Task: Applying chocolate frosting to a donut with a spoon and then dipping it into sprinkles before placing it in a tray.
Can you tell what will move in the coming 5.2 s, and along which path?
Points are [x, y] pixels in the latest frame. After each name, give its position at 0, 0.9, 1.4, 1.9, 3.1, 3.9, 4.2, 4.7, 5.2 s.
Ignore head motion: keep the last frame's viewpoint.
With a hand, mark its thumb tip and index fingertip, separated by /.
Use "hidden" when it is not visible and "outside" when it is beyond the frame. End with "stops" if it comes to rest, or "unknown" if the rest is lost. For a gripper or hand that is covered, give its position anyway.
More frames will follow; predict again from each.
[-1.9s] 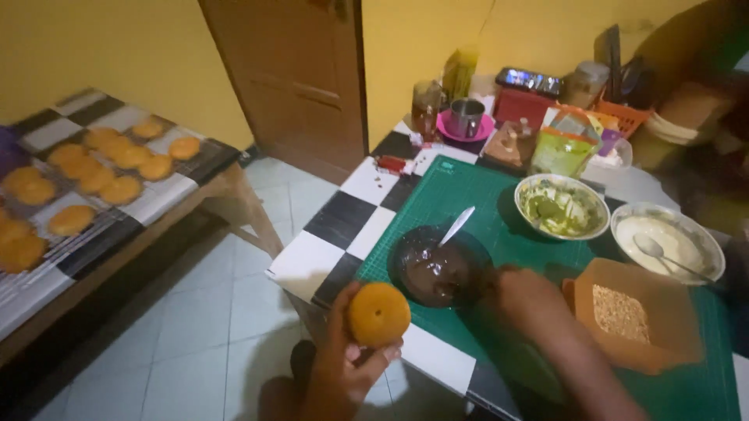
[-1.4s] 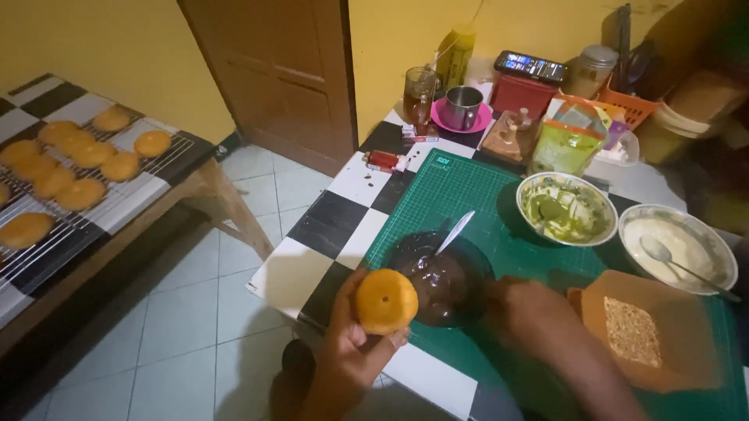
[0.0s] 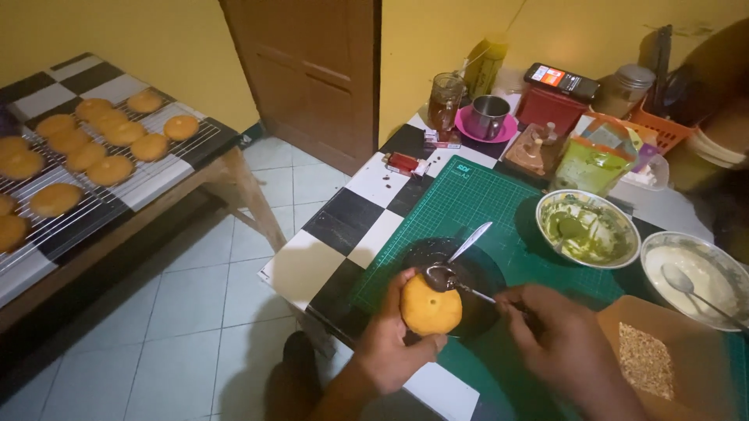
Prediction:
round golden donut: [431, 306] [427, 314] [430, 321] [425, 322] [426, 324] stops
metal frosting spoon: [468, 289] [461, 332] [464, 327] [474, 316] [462, 352] [461, 350] [464, 345] [458, 345] [458, 355]
left hand: [444, 345]/[414, 272] [441, 353]/[418, 279] [444, 363]/[420, 284] [439, 365]/[417, 285] [434, 367]/[410, 287] [435, 366]/[412, 288] [441, 366]/[414, 289] [442, 374]/[416, 292] [440, 376]/[414, 293]
right hand: [506, 310]/[497, 303] [504, 364]/[496, 359] [497, 358]/[488, 349] [513, 353]/[503, 343] [503, 381]/[487, 367] [502, 382]/[491, 372] [508, 380]/[491, 363] [498, 381]/[494, 384] [506, 390]/[495, 381]

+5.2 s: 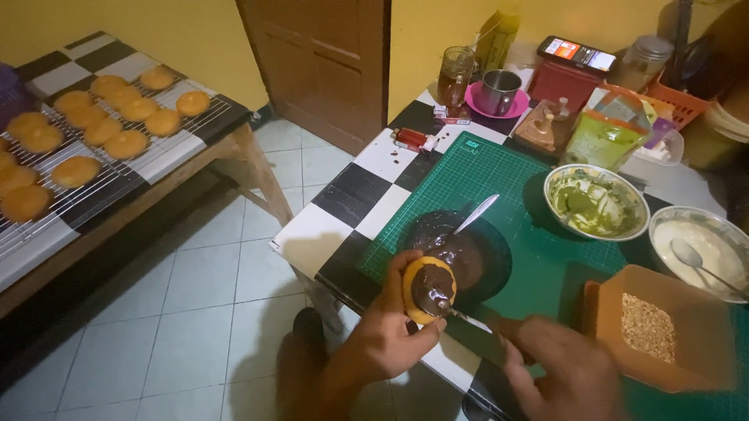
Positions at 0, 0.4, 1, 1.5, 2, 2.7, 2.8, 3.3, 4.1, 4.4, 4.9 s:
metal frosting spoon: [460, 315] [466, 301] [467, 301] [468, 303] [460, 314] [467, 315] [470, 309] [468, 309] [465, 307] [457, 318] [465, 309]
right hand: [506, 346]/[496, 339] [512, 340]/[495, 325] [512, 340]/[494, 323] [510, 342]/[493, 328] [504, 350]/[492, 345] [510, 354]/[496, 343] [515, 348]/[497, 329] [519, 348]/[499, 341] [511, 350]/[494, 334] [503, 356]/[494, 359] [511, 347]/[493, 332]

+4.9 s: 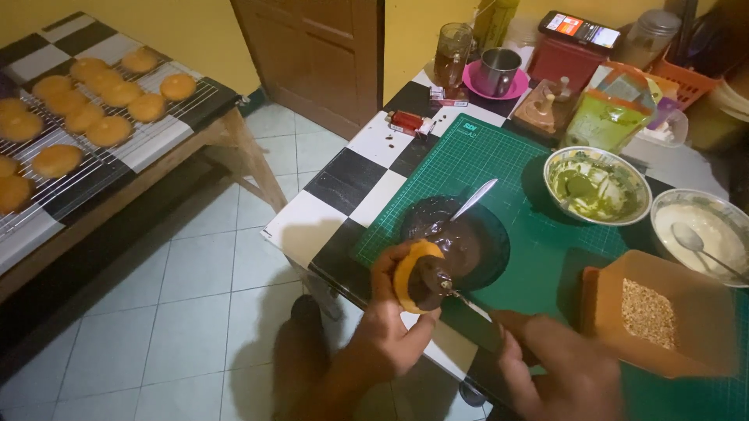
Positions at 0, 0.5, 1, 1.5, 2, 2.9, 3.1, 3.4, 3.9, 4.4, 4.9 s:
left hand: [440, 321]/[410, 251] [437, 323]/[404, 244] [445, 333]/[415, 254] [435, 329]/[414, 256] [445, 331]/[414, 253] [445, 325]/[418, 263] [443, 322]/[414, 254] [432, 318]/[430, 311] [446, 321]/[407, 259] [440, 317]/[410, 263] [440, 310]/[411, 265]
right hand: [510, 338]/[491, 323] [510, 339]/[494, 328] [510, 340]/[496, 329] [506, 345]/[496, 332] [508, 345]/[488, 329] [510, 347]/[496, 332] [504, 348]/[494, 340] [504, 346]/[500, 347] [498, 352]/[492, 346] [521, 342]/[503, 328] [521, 343]/[504, 327]

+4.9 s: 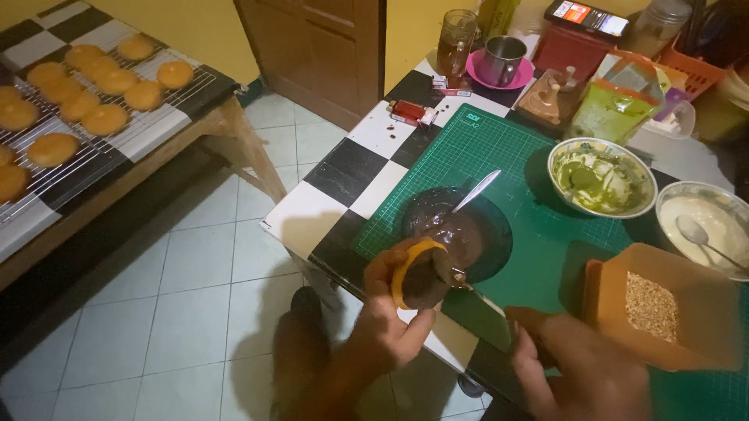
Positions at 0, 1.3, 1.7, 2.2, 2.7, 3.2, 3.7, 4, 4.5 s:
round golden donut: [420, 274] [409, 269] [431, 269] [509, 287] [509, 292] [505, 296] [519, 303] [600, 321] [710, 362]
metal frosting spoon: [473, 290] [495, 257] [483, 267] hidden hidden hidden hidden [494, 266] [494, 266]
orange plastic tub of sprinkles: [665, 308] [665, 308] [665, 308] [650, 309] [696, 300] [684, 297] [661, 309] [719, 311] [719, 311]
left hand: [442, 301]/[413, 256] [435, 312]/[396, 241] [451, 313]/[416, 239] [530, 341]/[495, 249] [535, 345]/[491, 251] [531, 349]/[491, 253] [540, 355]/[505, 263] [623, 386]/[587, 277] outside/[711, 319]
right hand: [523, 335]/[507, 319] [529, 292]/[519, 284] [515, 277]/[513, 267] [722, 329]/[703, 326] outside/[743, 312] [724, 341]/[715, 315] [707, 327]/[693, 316] [746, 343]/[720, 324] [748, 414]/[701, 331]

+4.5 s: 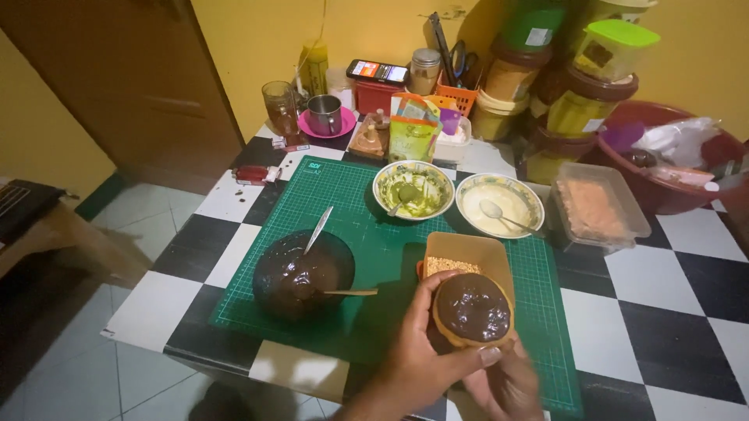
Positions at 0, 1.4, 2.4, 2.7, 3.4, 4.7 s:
round golden donut: [473, 310] [456, 275] [453, 275] [455, 275] [450, 273] [506, 248]
left hand: [496, 354]/[464, 277] [366, 343]/[369, 344] [366, 344]/[370, 342] [366, 344]/[370, 341] [367, 345]/[369, 338] [365, 345]/[363, 323]
right hand: [499, 339]/[477, 287] [463, 275]/[472, 286] [457, 276]/[461, 273] [450, 270]/[466, 281] [451, 281]/[460, 283] [532, 254]/[501, 228]

